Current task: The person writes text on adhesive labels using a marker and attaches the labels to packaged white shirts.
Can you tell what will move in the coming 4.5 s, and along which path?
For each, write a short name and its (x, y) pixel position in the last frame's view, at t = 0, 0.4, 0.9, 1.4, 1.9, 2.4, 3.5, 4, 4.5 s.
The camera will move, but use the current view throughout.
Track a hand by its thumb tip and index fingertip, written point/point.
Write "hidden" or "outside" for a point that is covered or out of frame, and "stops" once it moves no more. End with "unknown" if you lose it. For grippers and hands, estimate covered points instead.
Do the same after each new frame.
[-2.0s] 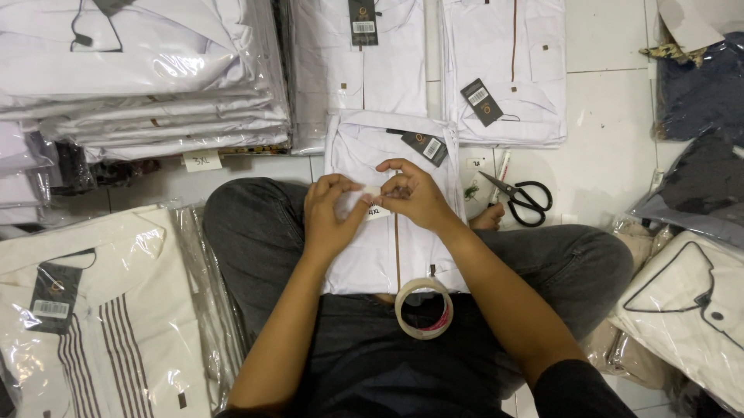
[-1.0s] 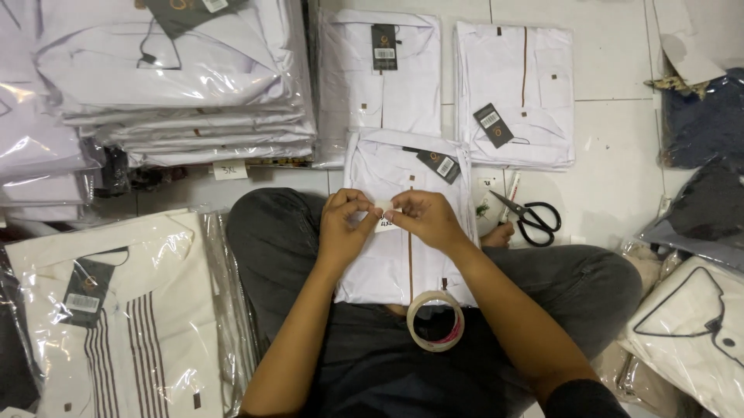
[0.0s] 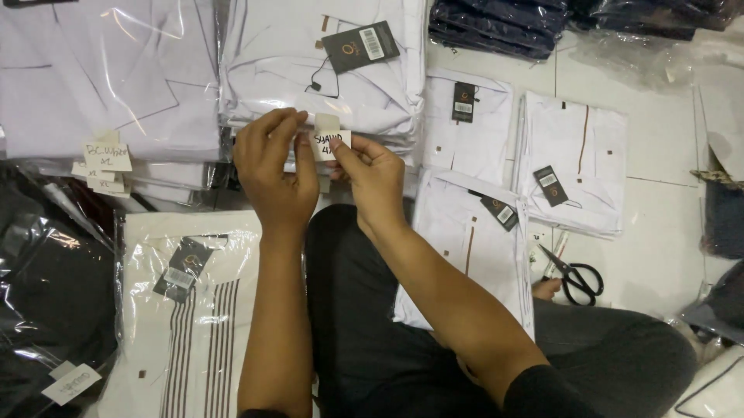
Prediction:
paper label reading SYAHID 4XL: (331, 144) (329, 142) (325, 146) (329, 146) (320, 155) stops
packaged white shirts with brown stripe: (467, 250) (467, 250) (467, 250) (467, 250) (470, 266) stops
left hand: (302, 131)/(310, 112) (309, 144)/(323, 112) (308, 145)/(306, 107) (314, 151)/(318, 111) (300, 147)/(306, 108) (394, 222)/(385, 217) (416, 233)/(403, 238) (416, 231)/(401, 233) (415, 231)/(400, 231)
right hand: (333, 143)/(335, 139) (327, 139)/(330, 136) (344, 164)/(358, 146) (363, 176)/(339, 117) (530, 231)/(530, 213) (512, 252)/(515, 265) (607, 252)/(603, 245) (555, 267)/(552, 253) (545, 270)/(547, 258)

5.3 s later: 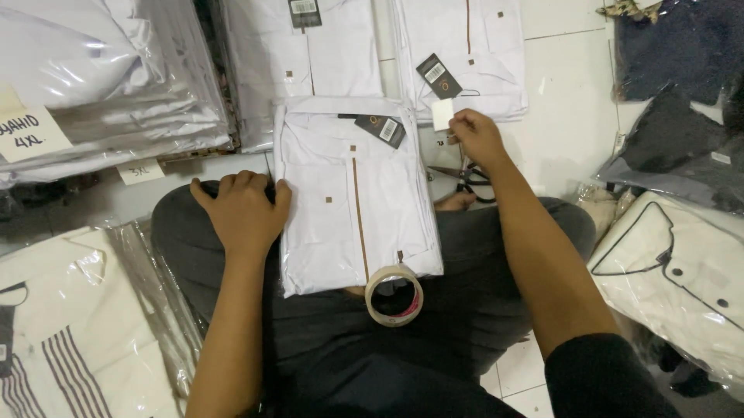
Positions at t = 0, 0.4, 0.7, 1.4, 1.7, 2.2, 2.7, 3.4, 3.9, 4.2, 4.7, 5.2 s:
small cream paper label: (442, 114) (381, 186) (376, 206) (373, 217) (368, 217) (371, 223) stops
white marker with black cap: (463, 163) (463, 163) (463, 163) (470, 155) (481, 139) (492, 160) (445, 215) (464, 215) (402, 224) (402, 221) (402, 218) (433, 250)
left hand: (280, 179)/(267, 182) (366, 224)/(355, 187) (365, 204)/(361, 187) (358, 214)/(354, 215) (368, 227)/(359, 209) (380, 233)/(370, 204) (398, 226)/(392, 232) (405, 238)/(404, 268) (358, 210)/(376, 201) (378, 223)/(382, 214) (382, 221)/(391, 213) (431, 241)/(450, 234)
right hand: (450, 127)/(448, 126) (403, 197)/(400, 194) (396, 208)/(393, 212) (463, 150)/(485, 151) (481, 136)/(488, 137) (499, 137)/(470, 147) (458, 182)/(444, 233) (470, 214)/(473, 239) (399, 236)/(401, 231) (392, 229)/(385, 216) (389, 224)/(390, 223) (455, 261)/(390, 240)

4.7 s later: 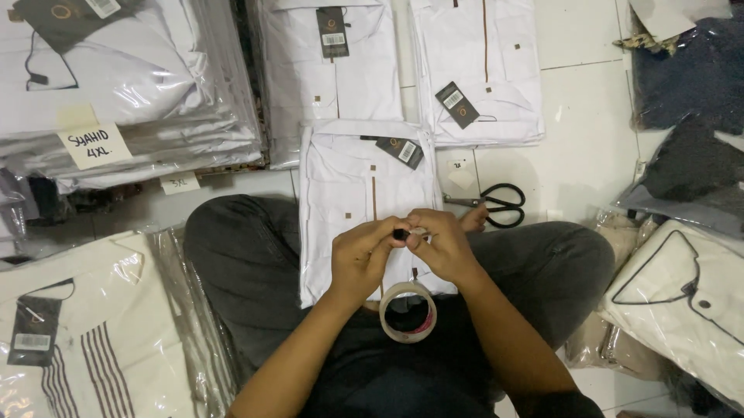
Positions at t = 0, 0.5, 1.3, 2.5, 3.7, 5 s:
small cream paper label: (385, 235) (385, 235) (387, 233) (387, 233) (387, 233) (547, 291)
white marker with black cap: (416, 232) (445, 263) (500, 204) (490, 157) (612, 365) (599, 322)
roll of clear tape: (407, 312) (407, 312) (407, 312) (477, 171) hidden hidden
packaged white shirts with brown stripe: (373, 210) (373, 210) (373, 210) (377, 218) (522, 262) (522, 261)
left hand: (397, 233)/(405, 226) (440, 252)/(459, 246) (380, 237)/(368, 213) (326, 209)/(282, 186) (468, 268)/(480, 249) (514, 339)/(533, 293)
right hand: (403, 236)/(405, 237) (465, 274)/(404, 253) (533, 175)/(469, 161) (494, 148)/(491, 148) (570, 326)/(612, 352) (554, 291)/(595, 310)

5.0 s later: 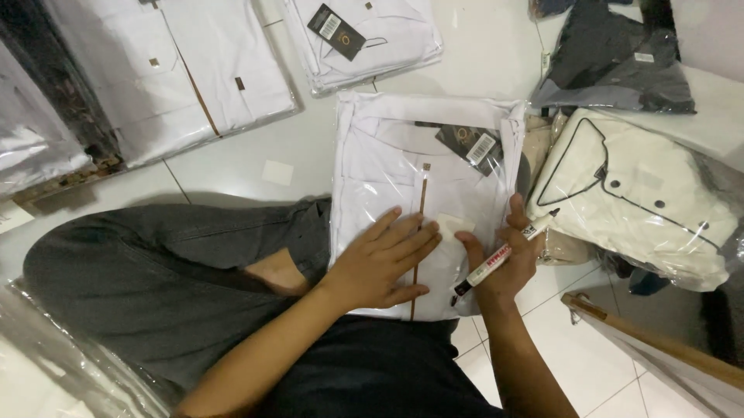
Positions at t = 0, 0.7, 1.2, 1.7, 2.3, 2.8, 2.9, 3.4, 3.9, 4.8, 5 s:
small cream paper label: (455, 230) (456, 226) (459, 232) (458, 231) (453, 231) (454, 231) (453, 230) (458, 229) (465, 219) stops
white marker with black cap: (503, 252) (512, 286) (505, 289) (504, 281) (496, 279) (497, 284) (506, 282) (540, 265) (546, 273) (515, 260) (515, 260)
left hand: (432, 289)/(440, 238) (448, 320)/(452, 238) (445, 310)/(450, 240) (439, 306)/(449, 243) (438, 303)/(447, 245) (439, 303)/(444, 243) (438, 303)/(444, 243) (440, 303)/(451, 244) (452, 288)/(459, 236) stops
right hand: (461, 226)/(499, 236) (490, 258)/(487, 236) (460, 248)/(472, 247) (457, 241)/(472, 250) (447, 239)/(462, 252) (454, 240)/(460, 252) (464, 240)/(467, 257) (491, 236)/(497, 238) (483, 235)/(496, 237) (460, 227)/(470, 233) (462, 227)/(471, 232)

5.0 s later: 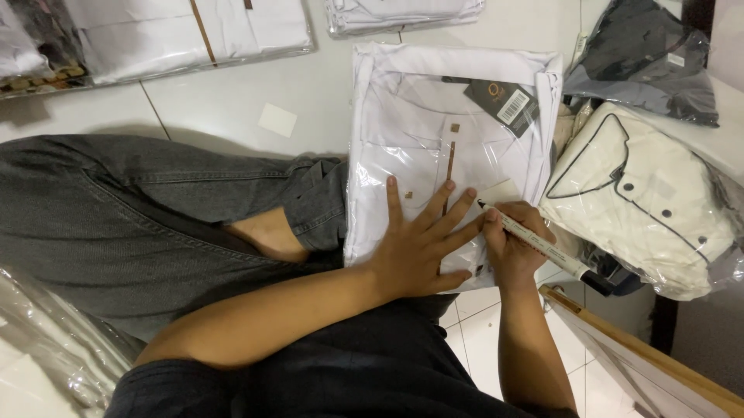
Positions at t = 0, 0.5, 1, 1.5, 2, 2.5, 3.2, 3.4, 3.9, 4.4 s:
right hand: (492, 205)/(498, 212) (494, 205)/(500, 217) (499, 212)/(509, 224) (497, 207)/(504, 223) (501, 206)/(509, 218) (504, 213)/(510, 226) stops

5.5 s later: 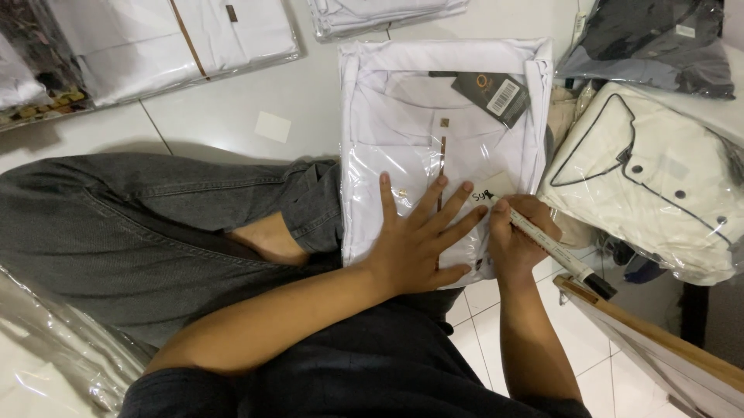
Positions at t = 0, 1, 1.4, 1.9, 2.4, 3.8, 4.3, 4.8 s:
small cream paper label: (492, 189) (478, 195) stops
white marker with black cap: (550, 245) (539, 249) (531, 246) (541, 246) (536, 246) (548, 248) (539, 244) (549, 250)
left hand: (466, 260)/(483, 208) (463, 233)/(469, 208) stops
right hand: (504, 197)/(510, 214) (481, 207)/(494, 216) (478, 199)/(487, 216) (486, 204)/(499, 218) (485, 202)/(492, 217) (496, 205)/(507, 220) (498, 197)/(498, 224) (499, 205)/(505, 221)

